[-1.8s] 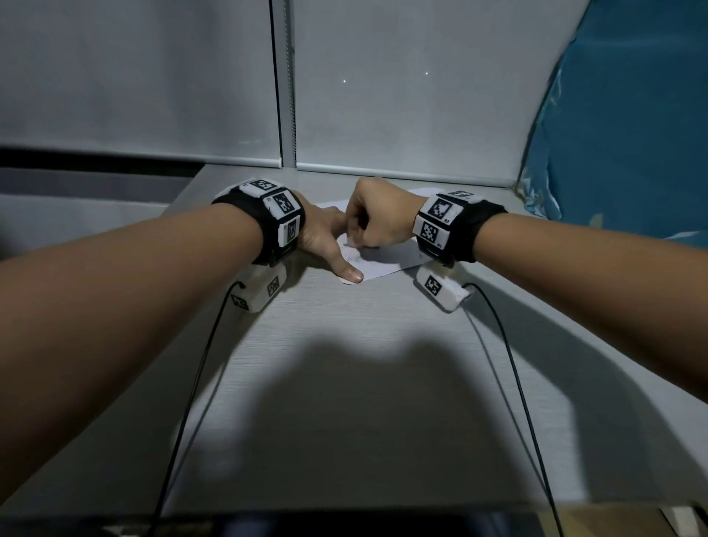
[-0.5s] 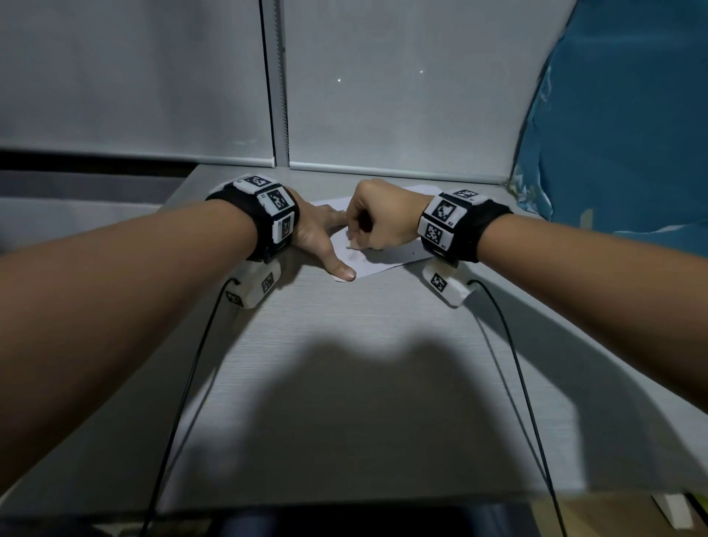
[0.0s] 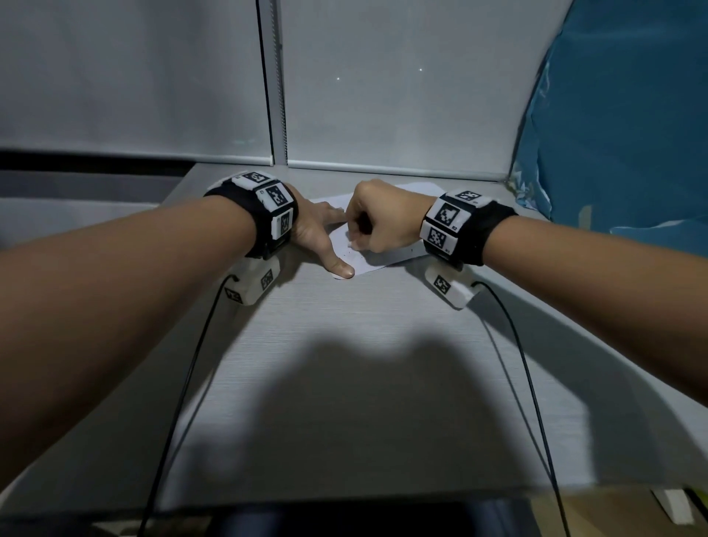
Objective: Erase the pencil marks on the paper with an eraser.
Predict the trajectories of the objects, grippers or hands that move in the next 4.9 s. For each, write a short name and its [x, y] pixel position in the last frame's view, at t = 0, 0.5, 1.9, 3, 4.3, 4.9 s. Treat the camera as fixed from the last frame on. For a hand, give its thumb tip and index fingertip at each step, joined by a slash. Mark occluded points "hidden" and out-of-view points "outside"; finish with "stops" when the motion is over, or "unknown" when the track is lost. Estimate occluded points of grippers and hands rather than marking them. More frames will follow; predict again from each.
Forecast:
small white eraser: [351, 245] [348, 259] [373, 259] [377, 266] [402, 257] [405, 273]
left hand: [355, 281]/[357, 226] [355, 284]/[353, 245] [367, 280]/[374, 232] [367, 281]/[378, 231] [363, 280]/[385, 225] [362, 278]/[384, 223]
right hand: [353, 245]/[361, 245] [354, 255]/[359, 256] [378, 256]/[383, 255] [381, 265]/[386, 264] [407, 259]/[412, 257] [412, 275]/[411, 270]

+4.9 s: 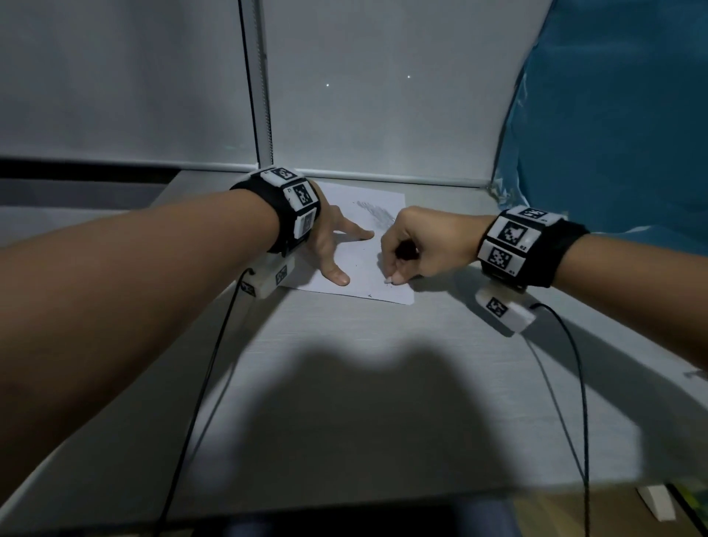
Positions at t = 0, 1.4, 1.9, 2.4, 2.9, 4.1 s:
white paper sheet: [340, 238] [327, 272] stops
small white eraser: [388, 279] [397, 243] [375, 255] [365, 261] [365, 257] [373, 257]
left hand: [346, 284]/[368, 230] [369, 276]/[369, 223] [385, 285]/[368, 226] [381, 284]/[368, 229] [378, 278]/[370, 236] [380, 285]/[367, 223]
right hand: [395, 281]/[394, 276] [398, 241]/[405, 238] [377, 256]/[384, 254] [372, 256]/[379, 257] [370, 253]/[376, 256] [378, 253]/[385, 256]

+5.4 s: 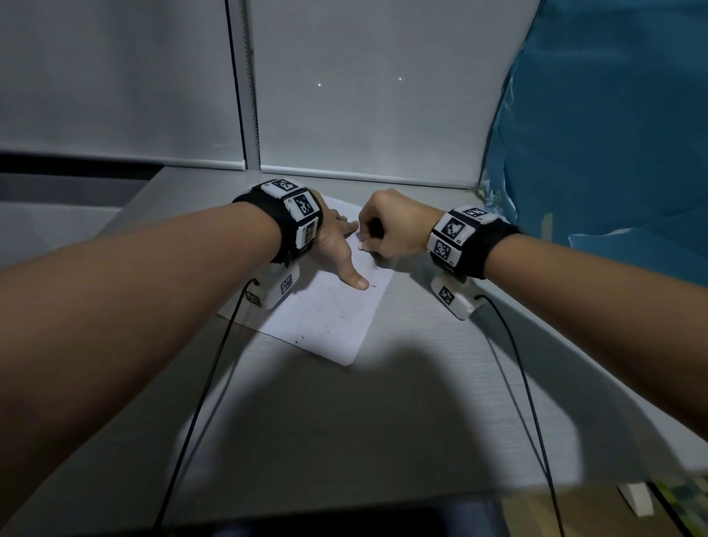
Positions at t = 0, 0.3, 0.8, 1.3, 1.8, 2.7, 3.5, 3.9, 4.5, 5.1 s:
white paper sheet: [313, 268] [313, 268] [313, 268] [313, 268] [313, 268] [291, 276] stops
small white eraser: [362, 247] [365, 267] [371, 264] [376, 254] [378, 262] [343, 253] [359, 245] [356, 246] [344, 271] [340, 263]
left hand: [367, 284]/[353, 221] [367, 283]/[355, 220] [369, 283]/[353, 217] [369, 283]/[352, 219] [369, 284]/[353, 219] [340, 286]/[349, 240] [343, 290]/[354, 228] [341, 288]/[351, 226] [338, 289]/[344, 242] [341, 287]/[347, 238]
right hand: [365, 244]/[372, 246] [371, 264]/[378, 263] [375, 263]/[383, 262] [380, 253]/[387, 253] [383, 261]/[389, 260] [347, 252]/[354, 248] [365, 245]/[370, 248] [362, 246]/[366, 249] [348, 266]/[356, 266] [347, 260]/[355, 258]

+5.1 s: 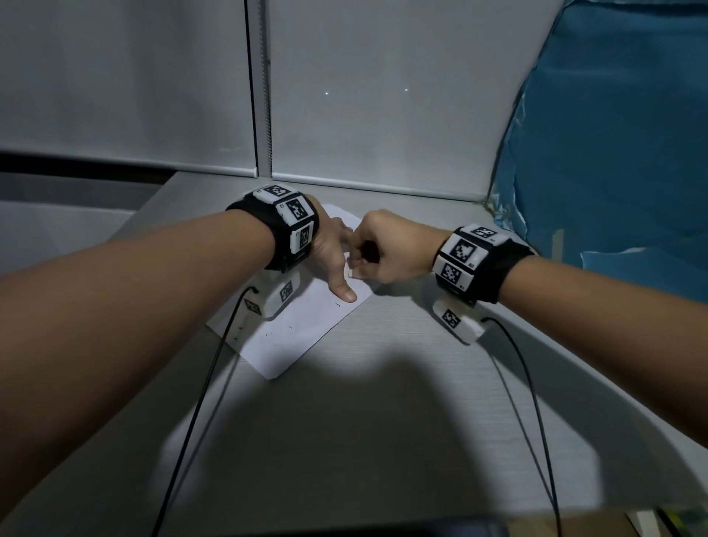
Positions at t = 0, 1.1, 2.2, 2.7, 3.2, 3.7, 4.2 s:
white paper sheet: [301, 283] [283, 302] stops
small white eraser: [351, 273] [353, 257] [343, 248] [340, 243] [345, 247] [349, 261] [353, 272]
left hand: [351, 297]/[357, 248] [351, 290]/[355, 239] [352, 288]/[346, 235] [355, 289]/[342, 233] [348, 289]/[352, 232] stops
right hand: [358, 270]/[365, 269] [358, 253]/[365, 256] [348, 246]/[353, 250] [348, 241]/[352, 244] [352, 244]/[355, 246] [356, 257]/[363, 258] [360, 268]/[366, 269]

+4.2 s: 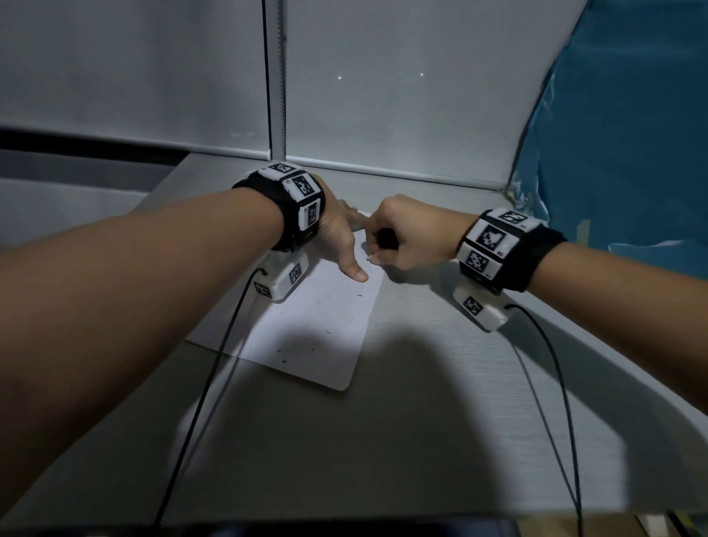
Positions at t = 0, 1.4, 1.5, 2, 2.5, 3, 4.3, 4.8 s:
white paper sheet: [299, 288] [299, 288] [299, 288] [299, 288] [298, 276] [306, 270] [307, 273] [302, 259]
small white eraser: [368, 259] [364, 271] [364, 270] [365, 274] [381, 245] [363, 251] [362, 262] [384, 226]
left hand: [363, 279]/[372, 221] [359, 286]/[367, 258] [360, 286]/[369, 252] [360, 283]/[371, 228] [359, 267]/[349, 221] [366, 290]/[363, 227] stops
right hand: [376, 255]/[381, 256] [371, 266]/[375, 265] [372, 266]/[379, 266] [372, 271]/[378, 270] [384, 242]/[389, 241] [366, 247]/[372, 249] [368, 259]/[375, 257] [388, 224]/[394, 223]

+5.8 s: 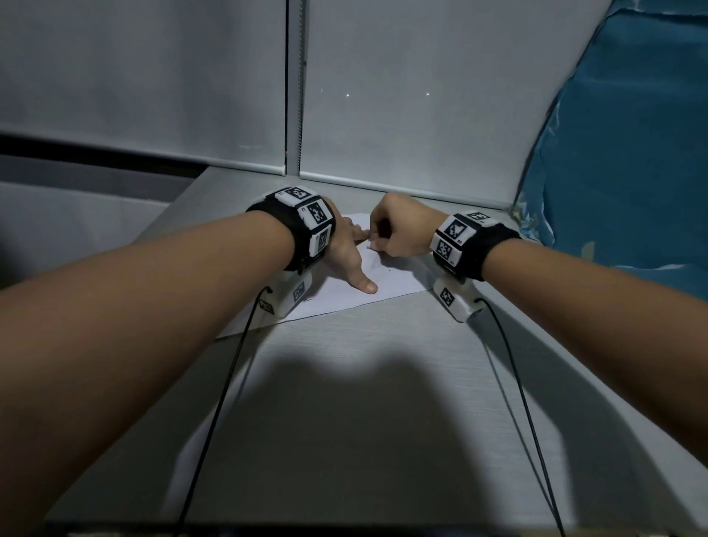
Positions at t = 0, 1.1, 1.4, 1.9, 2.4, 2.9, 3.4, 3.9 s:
small white eraser: [368, 245] [371, 263] [376, 263] [381, 271] [374, 265] [368, 272] [369, 268] [380, 258]
left hand: [375, 286]/[365, 225] [375, 293]/[371, 240] [374, 292]/[374, 237] [376, 294]/[377, 236] [374, 290]/[374, 236] [376, 287]/[372, 255] [375, 287]/[372, 247] [379, 293]/[375, 231]
right hand: [374, 243]/[380, 246] [377, 260]/[385, 261] [381, 259]/[387, 260] [385, 268]/[390, 268] [379, 261]/[384, 262] [373, 268]/[378, 269] [378, 264]/[383, 265] [385, 256]/[390, 256]

